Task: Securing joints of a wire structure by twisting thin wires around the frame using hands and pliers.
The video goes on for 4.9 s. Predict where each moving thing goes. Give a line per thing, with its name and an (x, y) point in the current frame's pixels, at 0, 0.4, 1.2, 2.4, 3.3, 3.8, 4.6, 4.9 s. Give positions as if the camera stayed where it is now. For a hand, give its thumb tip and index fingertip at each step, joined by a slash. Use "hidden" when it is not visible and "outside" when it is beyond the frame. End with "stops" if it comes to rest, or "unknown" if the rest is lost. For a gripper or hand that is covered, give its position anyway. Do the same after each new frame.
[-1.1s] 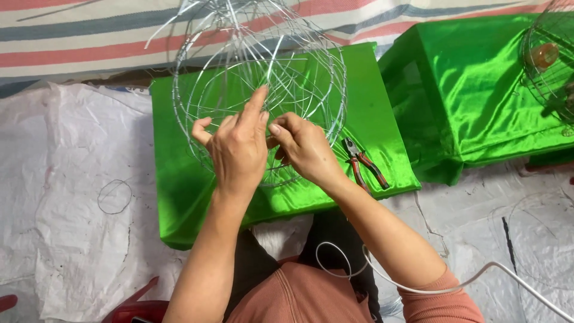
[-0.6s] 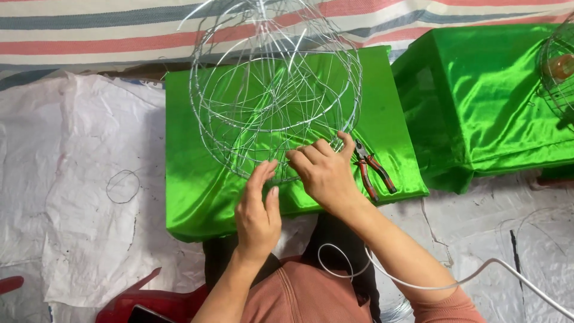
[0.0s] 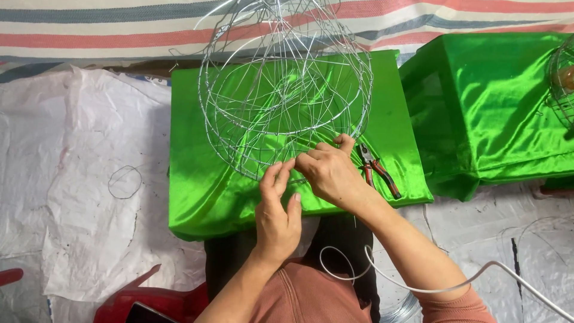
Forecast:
red and black pliers: (374, 168) (374, 168) (371, 168) (316, 187) (304, 181) (309, 183) (310, 185) (371, 163)
left hand: (293, 196)/(275, 163) (289, 187)/(271, 152) (274, 127)/(277, 111) (303, 108)/(291, 95) (294, 113)/(283, 123) (298, 124)/(284, 126) (299, 121)/(288, 127) (295, 115)/(295, 109)
right hand: (299, 166)/(309, 172) (295, 163)/(301, 157) (369, 186)/(378, 183) (323, 222)/(292, 192) (321, 216)/(301, 192) (334, 205)/(311, 192) (317, 218)/(299, 202) (368, 195)/(371, 178)

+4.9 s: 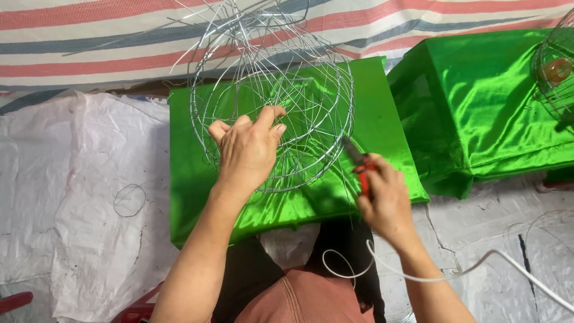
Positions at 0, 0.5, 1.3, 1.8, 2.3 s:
left hand: (282, 123)/(282, 118) (284, 120)/(278, 118) (284, 116)/(278, 122) (289, 123)/(281, 130) (280, 119)/(274, 126)
right hand: (361, 196)/(362, 179) (359, 179)/(377, 170) (290, 152)/(298, 147) (281, 149)/(290, 137) (277, 143)/(290, 151)

